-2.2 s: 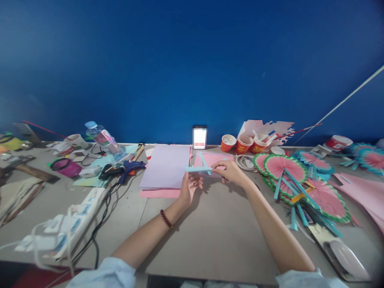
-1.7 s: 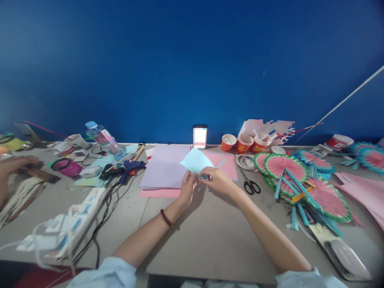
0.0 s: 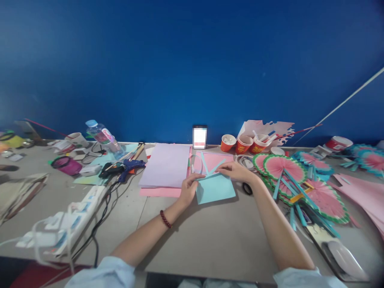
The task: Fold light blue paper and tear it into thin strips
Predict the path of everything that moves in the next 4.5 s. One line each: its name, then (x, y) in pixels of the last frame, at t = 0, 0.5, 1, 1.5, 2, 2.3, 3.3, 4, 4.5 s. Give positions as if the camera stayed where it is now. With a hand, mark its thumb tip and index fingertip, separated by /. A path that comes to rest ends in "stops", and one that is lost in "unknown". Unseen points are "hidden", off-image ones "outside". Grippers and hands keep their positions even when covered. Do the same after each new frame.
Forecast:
light blue paper sheet: (216, 189) (216, 196) (213, 200) (214, 200) (214, 199) (213, 194) (213, 199) (213, 197) (213, 195)
left hand: (199, 181)/(204, 179) (208, 182)/(208, 185) (210, 186)/(209, 187) (208, 186)/(209, 187) (208, 185)/(208, 186) stops
right hand: (219, 171)/(216, 173) (218, 179)/(216, 180) (214, 184)/(210, 186) (213, 185)/(212, 186) (217, 182)/(215, 182) (229, 172)/(227, 174) (211, 184)/(209, 183) (219, 179)/(216, 180) (223, 172)/(220, 173)

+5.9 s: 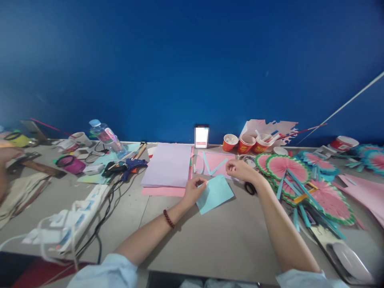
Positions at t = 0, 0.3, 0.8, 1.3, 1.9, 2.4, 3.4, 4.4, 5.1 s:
light blue paper sheet: (214, 194) (216, 194) (217, 195) (217, 198) (221, 194) (233, 184) (217, 197) (236, 183) (221, 185)
right hand: (229, 171)/(227, 173) (219, 176)/(218, 176) (222, 178)/(218, 178) (218, 178)/(217, 179) (222, 174)/(222, 176) (236, 166)/(237, 168) (218, 177)/(217, 179) (239, 166)/(238, 166) (225, 170)/(225, 171)

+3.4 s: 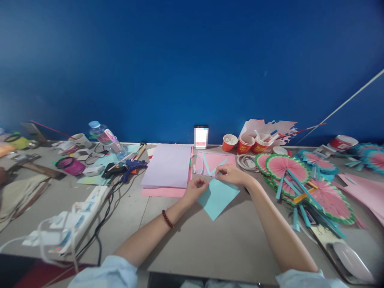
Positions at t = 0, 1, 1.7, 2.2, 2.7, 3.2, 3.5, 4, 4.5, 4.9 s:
light blue paper sheet: (217, 197) (235, 183) (220, 186) (219, 186) (212, 181) (217, 203) (212, 207) (206, 213) (205, 213) (211, 212)
left hand: (210, 185)/(207, 186) (209, 184)/(207, 186) (210, 185)/(208, 180) (205, 178)/(206, 180) (207, 183)/(208, 178) (205, 185)/(203, 172) (205, 177)/(204, 183) (208, 181)/(205, 187) stops
right hand: (218, 177)/(217, 179) (238, 166)/(237, 166) (225, 170)/(225, 171) (228, 162)/(227, 163) (216, 160)/(220, 168) (212, 176)/(211, 179) (206, 181)/(208, 183) stops

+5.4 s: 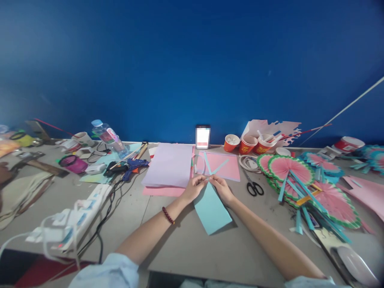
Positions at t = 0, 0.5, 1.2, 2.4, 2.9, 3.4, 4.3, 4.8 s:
light blue paper sheet: (212, 210) (214, 208) (211, 208) (214, 205) (213, 204) (213, 204) (212, 202) (210, 191)
left hand: (209, 181)/(205, 185) (209, 180)/(206, 184) (210, 181)/(206, 187) (210, 184)/(209, 185) (209, 182)/(210, 182) (211, 184)/(210, 183) (209, 182)/(208, 181) (195, 167)/(203, 174)

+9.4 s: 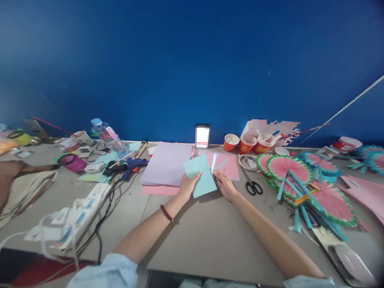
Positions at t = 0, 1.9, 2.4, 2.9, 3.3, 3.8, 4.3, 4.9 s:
light blue paper sheet: (201, 175) (204, 198) (201, 198) (203, 208) stops
left hand: (201, 172)/(200, 172) (193, 164)/(198, 175) (197, 173)/(203, 175) (208, 182)/(204, 185) stops
right hand: (214, 173)/(214, 176) (209, 179)/(212, 184) (208, 182)/(214, 187) (208, 183)/(210, 187) (207, 182)/(210, 188) stops

